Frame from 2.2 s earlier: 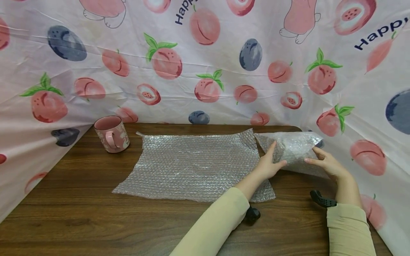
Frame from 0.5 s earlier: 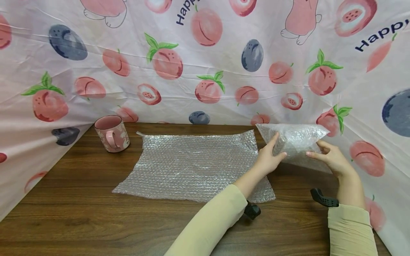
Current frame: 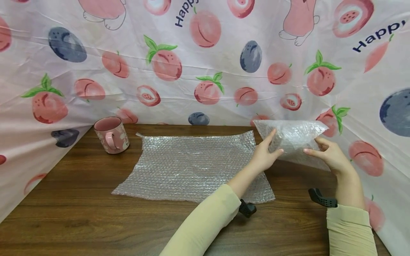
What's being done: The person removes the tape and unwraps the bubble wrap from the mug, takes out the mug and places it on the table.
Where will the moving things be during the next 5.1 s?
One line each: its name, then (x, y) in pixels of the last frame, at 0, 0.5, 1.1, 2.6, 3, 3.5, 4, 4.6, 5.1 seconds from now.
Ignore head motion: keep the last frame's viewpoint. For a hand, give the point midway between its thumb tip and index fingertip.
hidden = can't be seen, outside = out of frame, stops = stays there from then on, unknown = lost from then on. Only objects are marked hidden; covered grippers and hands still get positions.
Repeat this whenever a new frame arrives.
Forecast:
cream ceramic mug: (291, 139) (285, 136) (274, 134) (241, 135) (232, 135) (224, 136) (220, 137) (219, 140) (218, 142)
clear bubble wrap sheet: (292, 139) (286, 136) (275, 134) (242, 135) (233, 134) (225, 135) (221, 137) (219, 140) (219, 142)
left hand: (272, 138) (265, 135) (253, 133) (220, 134) (212, 134) (204, 135) (199, 137) (199, 139) (199, 141)
right hand: (299, 142) (292, 139) (279, 138) (246, 137) (237, 137) (230, 137) (225, 139) (224, 141) (224, 143)

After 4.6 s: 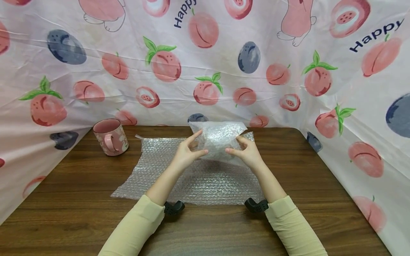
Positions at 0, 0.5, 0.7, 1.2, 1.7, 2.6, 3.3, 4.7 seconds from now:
right hand: (223, 142) (223, 144) (223, 145) (223, 146) (223, 146) (222, 145) (223, 145) (211, 152)

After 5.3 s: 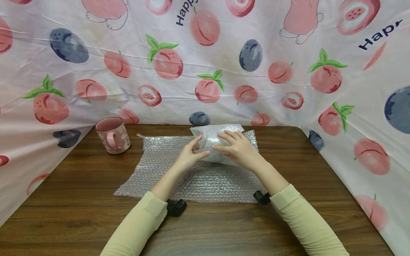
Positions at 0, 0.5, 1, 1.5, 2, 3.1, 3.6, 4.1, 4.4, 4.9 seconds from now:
right hand: (211, 150) (211, 151) (213, 152) (216, 153) (216, 148) (214, 149) (221, 141) (227, 139) (229, 139) (226, 131)

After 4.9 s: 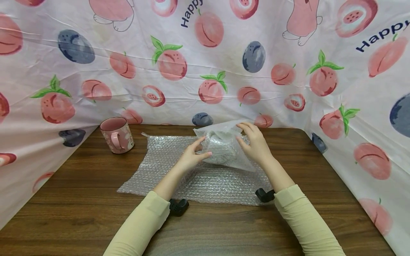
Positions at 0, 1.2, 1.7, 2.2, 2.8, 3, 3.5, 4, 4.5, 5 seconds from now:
clear bubble wrap sheet: (225, 145) (225, 143) (225, 144) (227, 142) (230, 143) (231, 143) (232, 142) stops
right hand: (229, 131) (223, 129) (226, 127) (235, 127) (250, 125) (256, 125) (256, 133) (250, 142) (249, 147) (249, 152)

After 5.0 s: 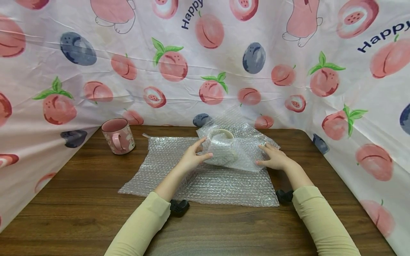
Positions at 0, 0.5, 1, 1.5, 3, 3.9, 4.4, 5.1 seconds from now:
clear bubble wrap sheet: (235, 145) (235, 145) (235, 145) (235, 145) (236, 148) (235, 153) (235, 156) (235, 157)
left hand: (202, 145) (203, 143) (205, 143) (207, 147) (212, 161) (208, 178) (208, 183) (213, 174)

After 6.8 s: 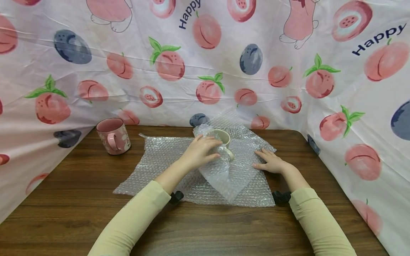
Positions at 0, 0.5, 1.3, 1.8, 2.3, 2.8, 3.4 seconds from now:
clear bubble wrap sheet: (231, 159) (232, 159) (230, 161) (229, 163) (227, 165) (225, 165) (223, 166)
left hand: (214, 150) (213, 147) (206, 145) (200, 148) (194, 151) (188, 151) (177, 150)

